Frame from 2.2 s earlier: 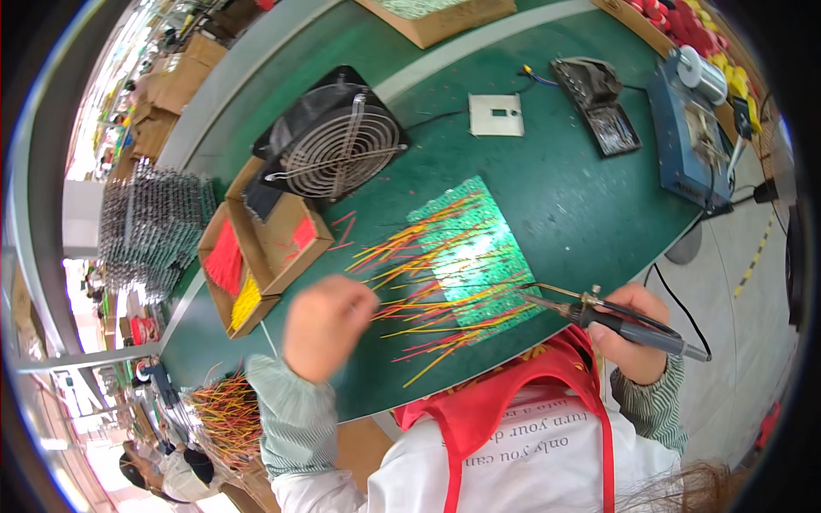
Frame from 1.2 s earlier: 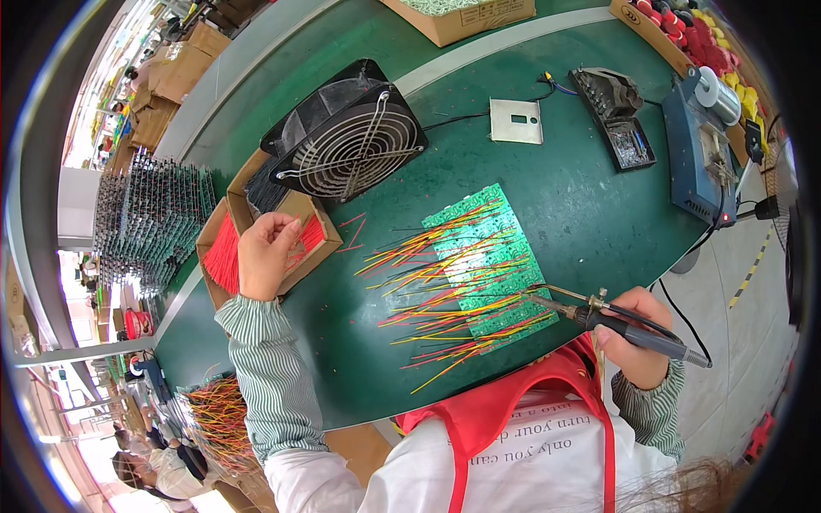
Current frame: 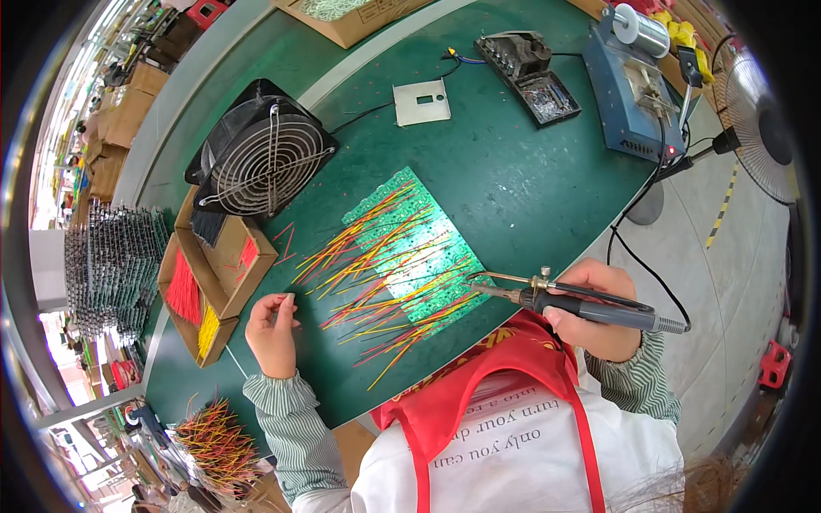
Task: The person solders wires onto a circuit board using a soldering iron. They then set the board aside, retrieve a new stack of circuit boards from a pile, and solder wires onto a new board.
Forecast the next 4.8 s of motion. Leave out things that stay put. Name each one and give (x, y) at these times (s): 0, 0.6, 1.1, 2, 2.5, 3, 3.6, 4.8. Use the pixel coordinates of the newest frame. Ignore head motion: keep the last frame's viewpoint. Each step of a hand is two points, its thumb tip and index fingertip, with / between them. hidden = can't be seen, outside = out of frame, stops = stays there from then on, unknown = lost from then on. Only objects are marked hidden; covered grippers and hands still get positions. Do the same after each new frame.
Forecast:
soldering iron: (575, 307) (578, 326) (573, 323) (585, 312) (585, 285) (567, 257) (531, 243) (527, 225)
green circuit board with red and yellow wires: (414, 251) (414, 251) (414, 251) (414, 251) (414, 251) (411, 258) (165, 393) (197, 460)
thin black wire: (298, 294) (462, 310) (467, 308) (483, 297) hidden hidden hidden hidden
left hand: (287, 298)/(285, 297) (452, 320)/(447, 314) (457, 316)/(451, 313) (476, 303)/(470, 300) (465, 300)/(461, 296) (355, 228)/(344, 216) (156, 445)/(155, 438) (119, 318)/(122, 322)
right hand: (551, 314)/(560, 294) (557, 333)/(566, 315) (551, 332)/(558, 315) (569, 318)/(576, 301) (566, 294)/(575, 276) (543, 259)/(549, 243) (517, 245)/(521, 232) (517, 230)/(521, 216)

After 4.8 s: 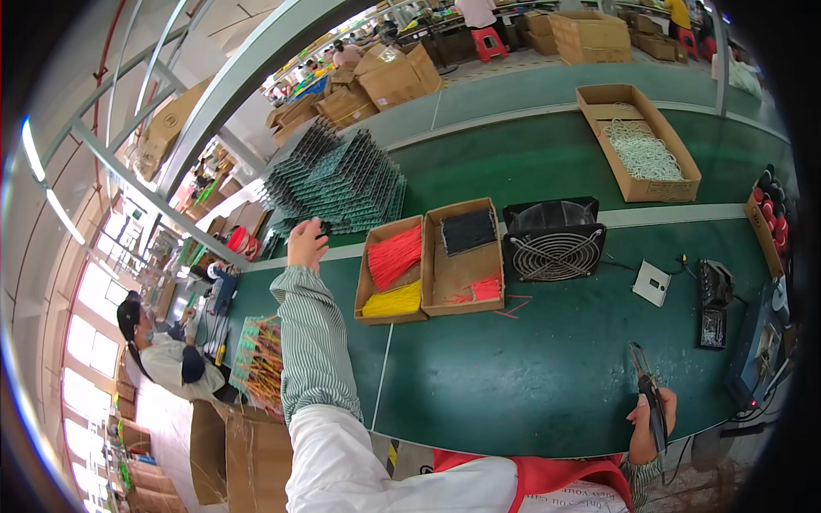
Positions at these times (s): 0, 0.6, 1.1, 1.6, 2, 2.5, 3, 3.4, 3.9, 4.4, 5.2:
soldering iron: (652, 400) (652, 398) (652, 398) (653, 400) (651, 400) (645, 404) (643, 403) (643, 408) (621, 391) (627, 379) (629, 360)
stack of bare green circuit boards: (336, 167) (342, 161) (341, 160) (345, 157) (350, 154) (339, 160) (447, 339) (560, 368) (570, 382) (573, 377) (577, 373)
left hand: (318, 220)/(311, 223) (320, 167)/(308, 190) (324, 163)/(310, 175) (321, 159)/(323, 176) (331, 152)/(330, 161) (307, 171)/(314, 171) (385, 354)/(405, 338) (529, 396)/(527, 368) (513, 410)/(508, 419) (521, 409)/(515, 402) (558, 414)/(535, 368)
right hand: (645, 399)/(652, 393) (645, 405)/(656, 392) (645, 408)/(656, 396) (645, 408)/(656, 397) (643, 408)/(655, 397) (636, 407)/(649, 394) (631, 402)/(646, 391) (631, 401)/(644, 389) (609, 381)/(623, 364) (609, 372)/(627, 353) (617, 359)/(632, 342)

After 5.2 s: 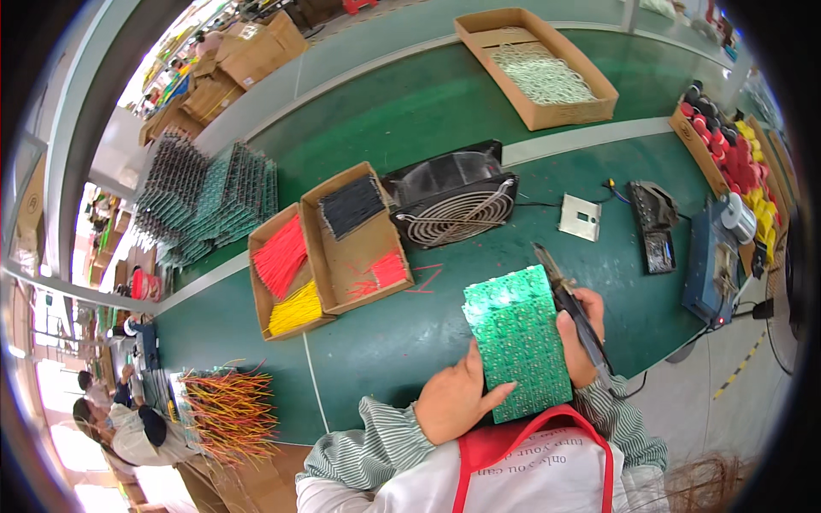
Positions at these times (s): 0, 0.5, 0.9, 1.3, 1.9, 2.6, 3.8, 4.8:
soldering iron: (573, 313) (575, 311) (576, 314) (572, 315) (593, 321) (616, 321) (578, 326) (596, 323)
bunch of red wires: hidden hidden hidden (286, 244) (283, 257) hidden hidden (402, 266)
left hand: (511, 388)/(469, 344) (299, 266)/(294, 264) (294, 257)/(289, 255) (283, 251)/(281, 246) (274, 250)/(274, 245) (330, 255)/(328, 257) unknown
right hand: (560, 316)/(572, 292) (571, 319)/(578, 294) (569, 323)/(578, 298) (566, 325)/(575, 300) (585, 322)/(592, 298) (607, 330)/(618, 307) (551, 328)/(562, 314) (575, 326)/(583, 314)

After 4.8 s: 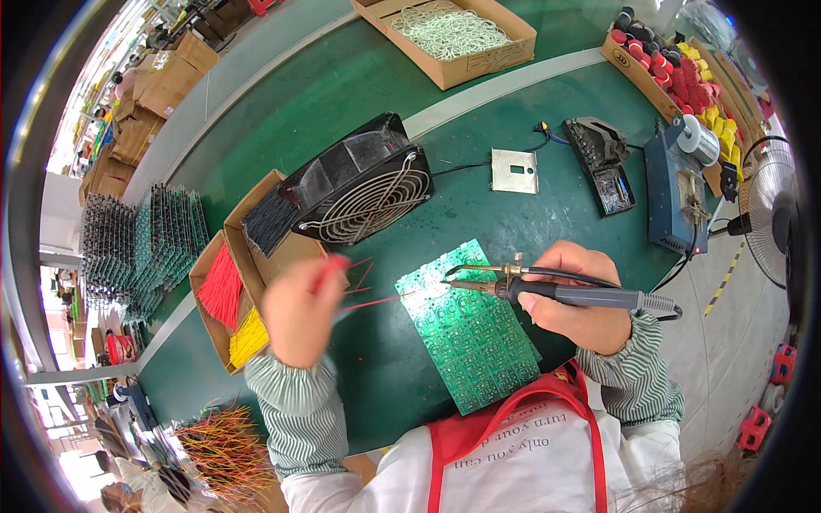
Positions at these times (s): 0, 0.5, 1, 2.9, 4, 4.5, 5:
soldering iron: (552, 292) (557, 289) (552, 284) (591, 274) (559, 331) (539, 329) (556, 327)
bunch of red wires: (328, 271) (413, 281) (413, 281) (456, 259) (400, 322) (407, 320) (322, 279)
left hand: (349, 280)/(345, 275) (425, 287)/(416, 280) (426, 287)/(414, 283) (462, 266)/(453, 256) (410, 323)/(405, 318) (419, 327)/(414, 318) (334, 304)/(329, 299)
right hand: (527, 300)/(534, 284) (529, 297)/(537, 281) (524, 293)/(532, 278) (568, 279)/(573, 267) (534, 338)/(544, 319) (514, 337)/(523, 320) (533, 336)/(543, 319)

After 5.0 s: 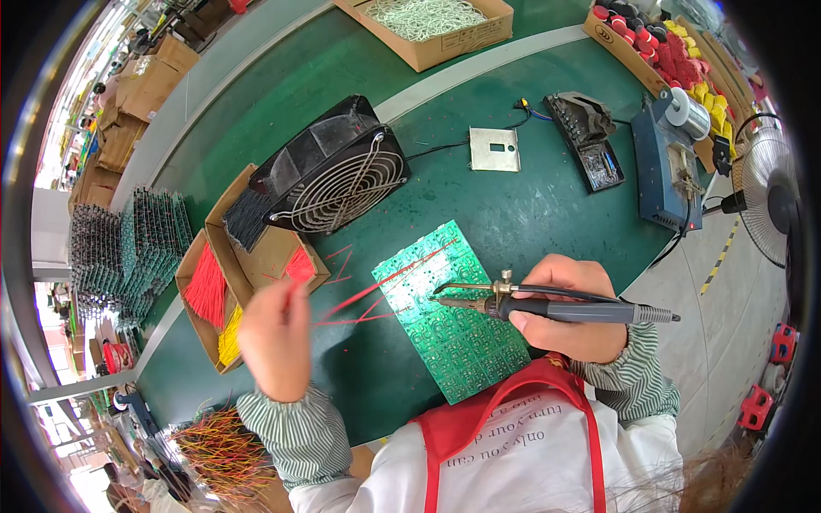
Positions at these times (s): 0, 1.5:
bunch of red wires: (298, 271) (402, 298)
left hand: (312, 295)/(306, 291) (415, 306)/(405, 298)

